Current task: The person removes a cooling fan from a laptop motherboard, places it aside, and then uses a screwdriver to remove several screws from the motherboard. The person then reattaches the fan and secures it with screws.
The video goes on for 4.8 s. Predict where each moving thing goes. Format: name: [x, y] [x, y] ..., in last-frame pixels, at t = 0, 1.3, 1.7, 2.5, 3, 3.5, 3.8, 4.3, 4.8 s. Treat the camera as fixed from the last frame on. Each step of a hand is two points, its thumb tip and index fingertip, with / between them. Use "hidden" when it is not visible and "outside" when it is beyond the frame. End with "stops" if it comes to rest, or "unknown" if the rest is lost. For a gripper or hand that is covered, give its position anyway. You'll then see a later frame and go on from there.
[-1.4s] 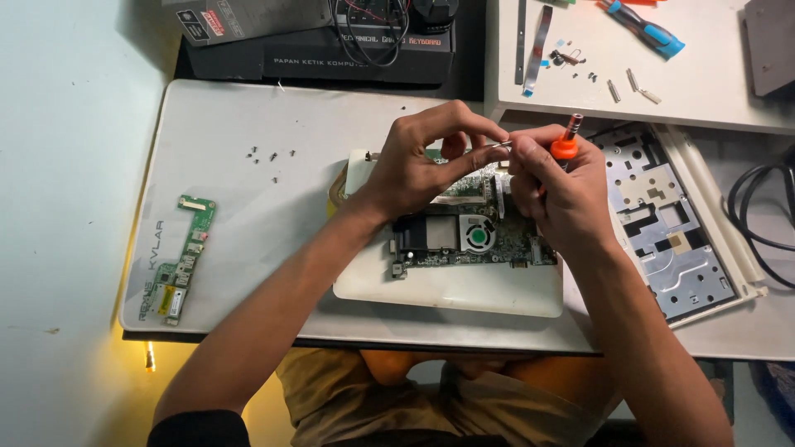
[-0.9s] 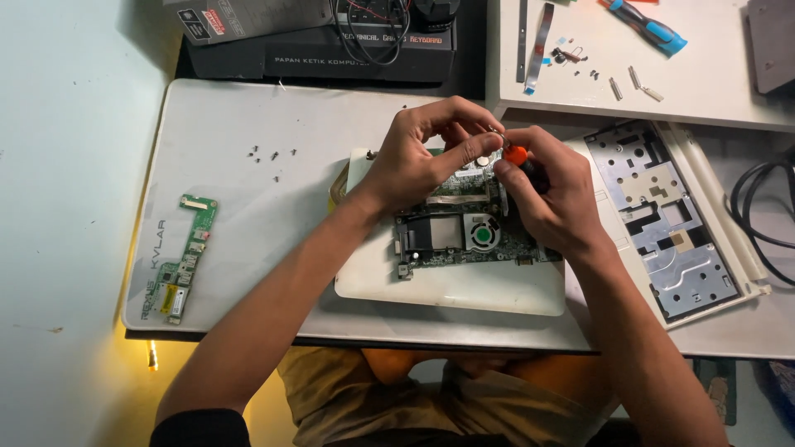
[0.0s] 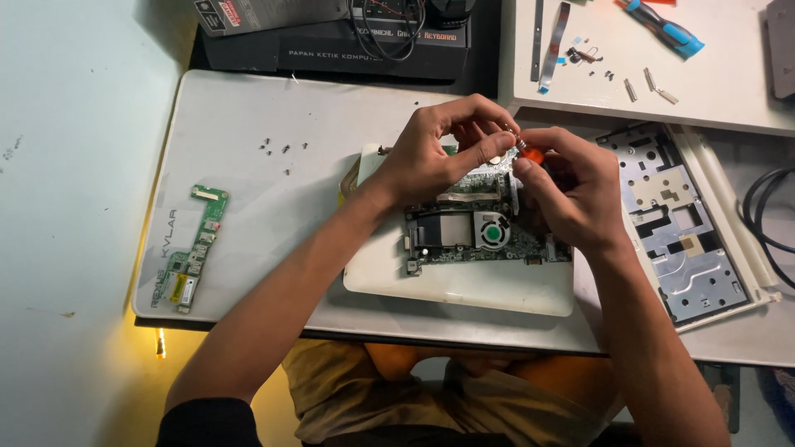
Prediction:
orange and black screwdriver: [538, 160] [479, 105] [533, 125] [557, 122] [555, 125] [546, 128] [545, 128] [526, 136] [534, 134]
small metal screwdriver bit: [518, 138] [418, 96] [458, 117] [482, 109] [480, 112] [475, 120] [475, 121] [464, 132] [467, 128]
left hand: [515, 140]/[522, 125] [393, 88]/[388, 94] [441, 122]/[452, 121] [458, 116]/[473, 100] [457, 121]/[477, 107] [453, 130]/[473, 117] [458, 131]/[471, 124] [452, 140]/[460, 132] [457, 130]/[464, 131]
right hand: [519, 160]/[512, 148] [464, 113]/[460, 93] [519, 130]/[514, 113] [533, 125]/[531, 114] [537, 127]/[530, 116] [528, 131]/[521, 122] [531, 132]/[519, 122] [506, 145]/[499, 135] [514, 134]/[514, 116]

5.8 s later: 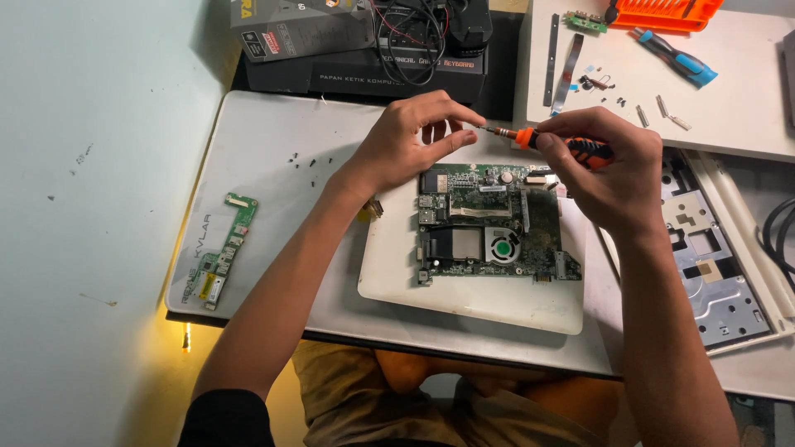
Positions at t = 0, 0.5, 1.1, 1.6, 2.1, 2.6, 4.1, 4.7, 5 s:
orange and black screwdriver: [559, 144] [555, 148] [556, 164] [560, 149] [517, 176] [545, 180] [532, 167] [534, 169] [524, 187]
small metal screwdriver bit: [489, 129] [486, 135] [480, 157] [469, 168] [454, 211] [468, 212] [466, 206] [466, 211] [457, 218]
left hand: [475, 139]/[485, 127] [475, 141]/[483, 134] [450, 152]/[465, 144] [454, 160]/[465, 156] [451, 175]/[461, 168] [457, 195]/[465, 168] [420, 248]/[444, 218] stops
right hand: [544, 137]/[544, 132] [535, 143]/[540, 139] [537, 163]/[553, 149] [535, 151]/[545, 137] [479, 178]/[495, 184] [503, 177]/[516, 179] [507, 161]/[514, 172] [512, 164]/[518, 176] [494, 186]/[505, 191]

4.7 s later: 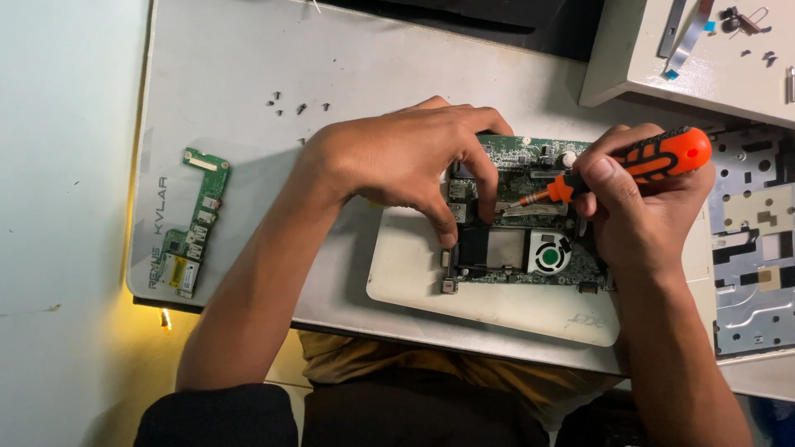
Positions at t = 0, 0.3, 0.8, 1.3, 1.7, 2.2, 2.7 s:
orange and black screwdriver: [621, 168] [602, 195] [602, 207] [612, 208] [627, 203] [621, 205] [611, 198]
small metal screwdriver bit: [511, 206] [499, 218] [491, 218] [499, 207] [507, 201] stops
left hand: [447, 253]/[479, 223] [449, 251]/[481, 222] [459, 245]/[483, 220] [488, 220]/[497, 211] [492, 225]/[499, 201] [489, 210]/[497, 203] [490, 207]/[496, 204]
right hand: [591, 156]/[591, 168] [560, 187]/[570, 189] [558, 196]/[570, 196] [571, 196]/[578, 187] [590, 189]/[596, 185] [584, 190]/[589, 188] [570, 184]/[582, 183]

